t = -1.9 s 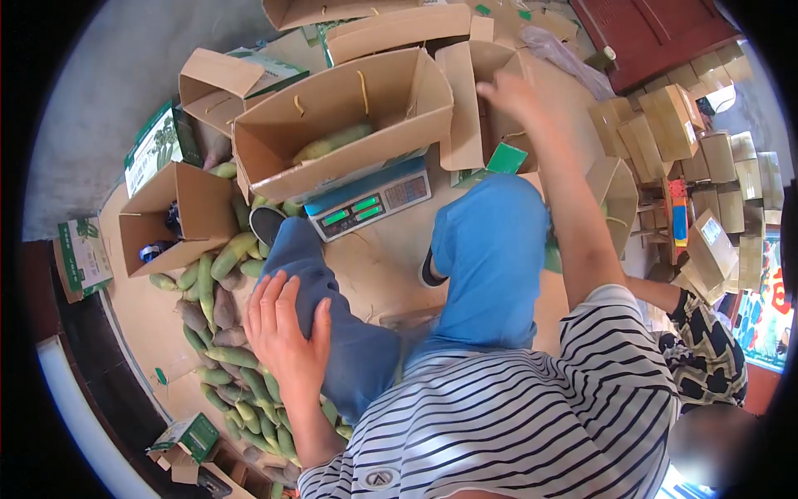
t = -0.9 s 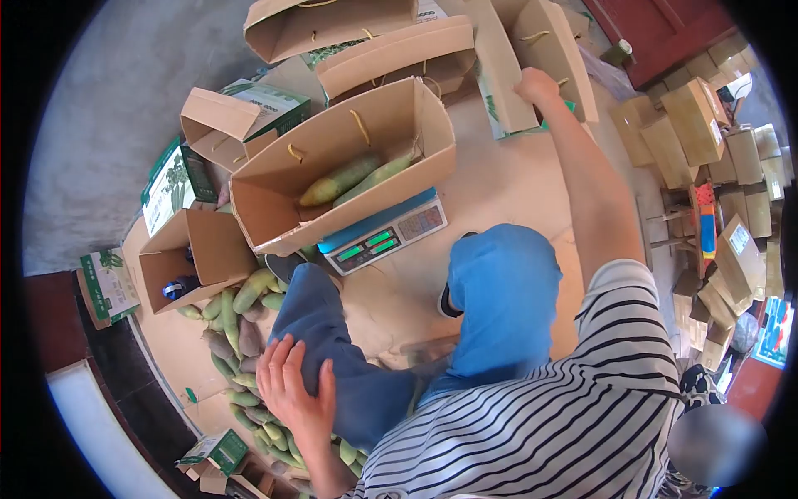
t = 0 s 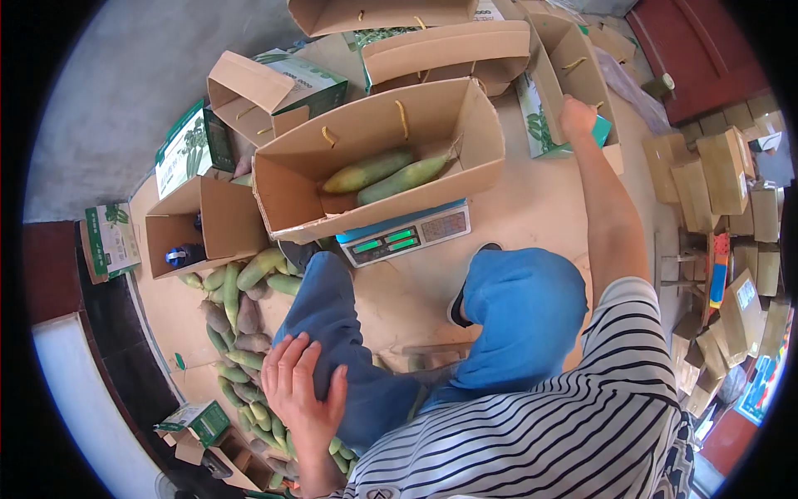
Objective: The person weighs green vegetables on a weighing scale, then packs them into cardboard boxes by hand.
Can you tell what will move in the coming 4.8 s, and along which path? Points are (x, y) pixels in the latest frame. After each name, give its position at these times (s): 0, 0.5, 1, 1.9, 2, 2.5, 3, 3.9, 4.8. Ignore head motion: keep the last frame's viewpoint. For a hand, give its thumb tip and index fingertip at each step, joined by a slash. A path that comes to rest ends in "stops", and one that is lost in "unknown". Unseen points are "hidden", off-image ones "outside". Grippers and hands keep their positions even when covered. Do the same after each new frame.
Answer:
open cardboard box with green sides: (564, 90) (564, 114) stops
open cardboard box with green sides: hidden hidden hidden hidden hidden (591, 285) (591, 285) (617, 234) (623, 151)
plump green radish: hidden hidden hidden (303, 426) (303, 425) (290, 375) (347, 177) (373, 184) (373, 184)
left hand: (339, 368)/(314, 348) (332, 380)/(301, 360) (294, 406)/(276, 393) (315, 428)/(311, 425) (325, 433)/(312, 425) (285, 399)/(269, 396) (297, 238)/(268, 208) (378, 364)/(360, 333) (382, 345)/(367, 311)
right hand: (567, 109)/(567, 105) (480, 120)/(470, 97) (353, 220)/(329, 186) (389, 215)/(382, 191) (389, 212)/(385, 192) (396, 202)/(397, 199) (398, 205)/(398, 205) (616, 249)/(635, 239) (620, 158)/(626, 154)

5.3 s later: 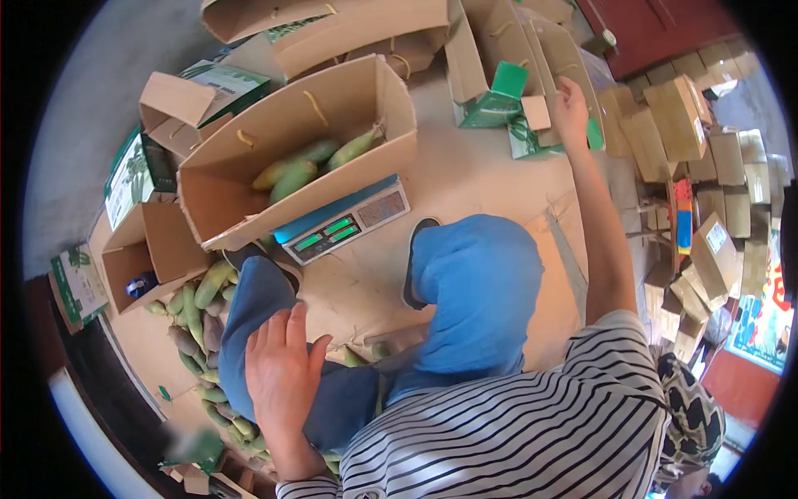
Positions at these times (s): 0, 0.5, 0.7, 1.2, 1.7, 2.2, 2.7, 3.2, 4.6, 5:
open cardboard box with green sides: (555, 94) hidden hidden hidden (536, 127) stops
long green radish with pale tip: (298, 361) (298, 361) (298, 361) (298, 361) (294, 359) (196, 250) (351, 129) stops
left hand: (322, 341)/(299, 308) (313, 361)/(293, 344) (235, 402)/(210, 396) (305, 393)/(285, 392) (307, 378)/(309, 380) (197, 349)/(170, 326) (289, 358)/(276, 352) (335, 383)/(327, 386) (286, 386)/(293, 387) (348, 392)/(335, 396)
right hand: (558, 93)/(563, 79) (314, 199)/(290, 169) (325, 185)/(318, 166) (327, 177)/(323, 151) (314, 192)/(319, 168) (324, 190)/(331, 175) (326, 193)/(330, 175) (328, 179)/(325, 158) (324, 186)/(323, 164) (335, 169)/(331, 141)

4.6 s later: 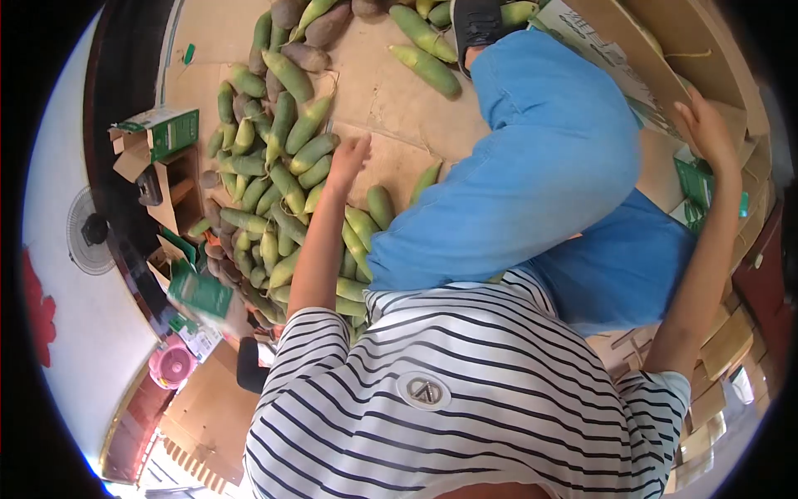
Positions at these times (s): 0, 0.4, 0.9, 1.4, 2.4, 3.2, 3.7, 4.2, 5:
green radish with pale tip: (380, 206) (382, 211) (374, 89) (689, 28) (669, 42) (669, 42) (669, 42) hidden hidden
tapered green radish: (362, 227) hidden hidden hidden (363, 199) (368, 121) (647, 5) (651, 38) (651, 38)
left hand: (369, 138)/(367, 146) (391, 198)/(371, 190) (373, 94)/(342, 77) outside (376, 216)/(359, 197) (391, 133)/(374, 115) outside (539, 69)/(536, 55) (515, 61)/(522, 55)
right hand: (680, 102)/(686, 92) (682, 102)/(691, 88) (680, 104)/(689, 100) (684, 109)/(692, 108) (695, 88)/(700, 90) (682, 104)/(692, 104) (682, 115)/(692, 108) (708, 94)/(713, 93) (706, 92)/(709, 96)

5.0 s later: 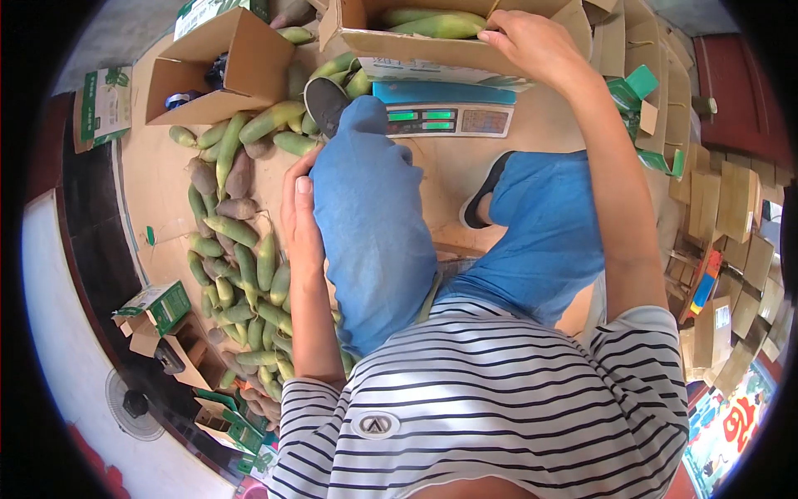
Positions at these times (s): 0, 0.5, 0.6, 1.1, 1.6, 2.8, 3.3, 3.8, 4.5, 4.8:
long green radish with thin root: hidden hidden hidden hidden (303, 310) (199, 132) outside (556, 18) outside outside
left hand: (299, 177)/(318, 157) (302, 175)/(319, 156) (303, 175)/(319, 154) (288, 189)/(296, 177) (295, 309)/(284, 310) (160, 192)/(151, 163) outside (441, 5)/outside (418, 52)/(417, 36) (421, 49)/(421, 41)
right hand: (487, 33)/(501, 30) (491, 46)/(505, 38) (494, 50)/(502, 35) (489, 53)/(496, 42) (488, 55)/(495, 40) (480, 65)/(492, 49) (482, 67)/(493, 50) (493, 41)/(503, 32) (474, 24)/(480, 13) (495, 7)/(499, 2)

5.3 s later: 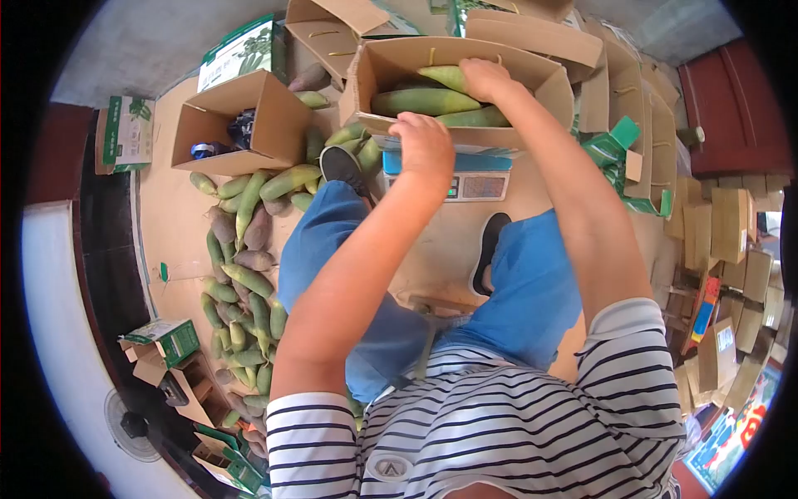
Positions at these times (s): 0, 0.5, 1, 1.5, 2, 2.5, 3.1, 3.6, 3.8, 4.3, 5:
open cardboard box with yellow handles: (459, 94) (459, 94) (459, 94) (459, 94) (460, 97) (456, 99) (583, 213) (620, 306) (629, 305) (622, 306) (622, 306)
open cardboard box with green sides: (655, 160) (655, 160) (655, 160) (655, 160) (655, 160) (655, 160) (655, 160) (655, 160) (655, 160) (657, 175) (614, 222)
long green radish with thin root: (461, 80) (458, 79) (224, 149) hidden hidden hidden hidden hidden hidden hidden hidden
left hand: (427, 145)/(421, 122) (433, 142)/(421, 121) (440, 155)/(430, 127) (433, 139)/(435, 126) (395, 98)/(385, 78) (364, 100)/(351, 113) (541, 173)/(527, 174) (628, 317)/(615, 318) (616, 244)/(607, 247) (541, 191)/(536, 191) (535, 195)/(527, 193)
right hand: (470, 78)/(466, 74) (475, 97)/(482, 72) (310, 41)/(314, 48) (516, 65)/(517, 55) (560, 107)/(577, 92) (570, 113)/(567, 110) (650, 263)/(651, 269) (670, 295)/(670, 302) (651, 282)/(650, 289) (650, 204)/(661, 196) (575, 215)/(578, 211)

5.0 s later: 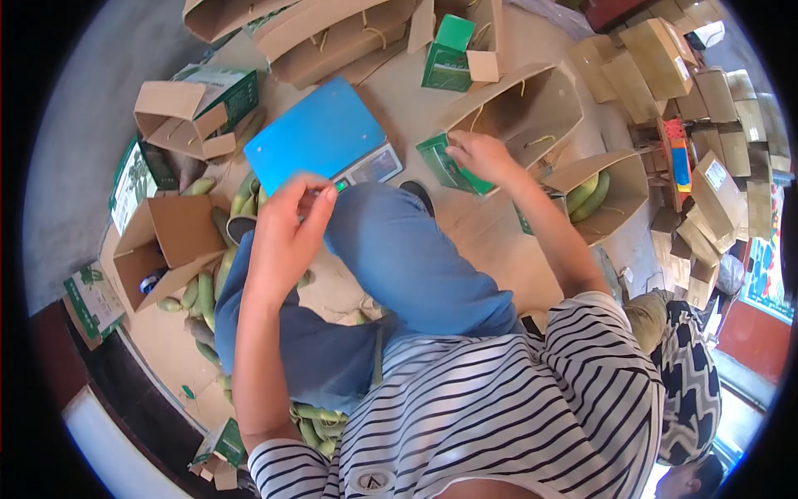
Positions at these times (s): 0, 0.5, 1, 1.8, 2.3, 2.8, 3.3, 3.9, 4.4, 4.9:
open cardboard box with green sides: (505, 131) (490, 134) (445, 144) (296, 118) (276, 127) (253, 165) stops
slender green radish: hidden hidden hidden hidden hidden (373, 409) (373, 409) (373, 409) (373, 405) (360, 389)
left hand: (329, 193)/(328, 193) (319, 200)/(316, 197) (284, 197)/(279, 194) (156, 204)/(163, 195) (185, 210)/(185, 206) (259, 148)/(258, 147) (274, 117)/(264, 111) (317, 393)/(317, 396) (369, 393)/(357, 408) (347, 387)/(364, 387)
right hand: (453, 152)/(458, 144) (451, 178)/(458, 168) (457, 168)/(457, 160) (196, 200)/(199, 195) (307, 161)/(295, 147) (310, 145)/(297, 131) (289, 164)/(280, 153) (286, 166)/(278, 150) (288, 157)/(280, 141) (288, 157)/(280, 139)

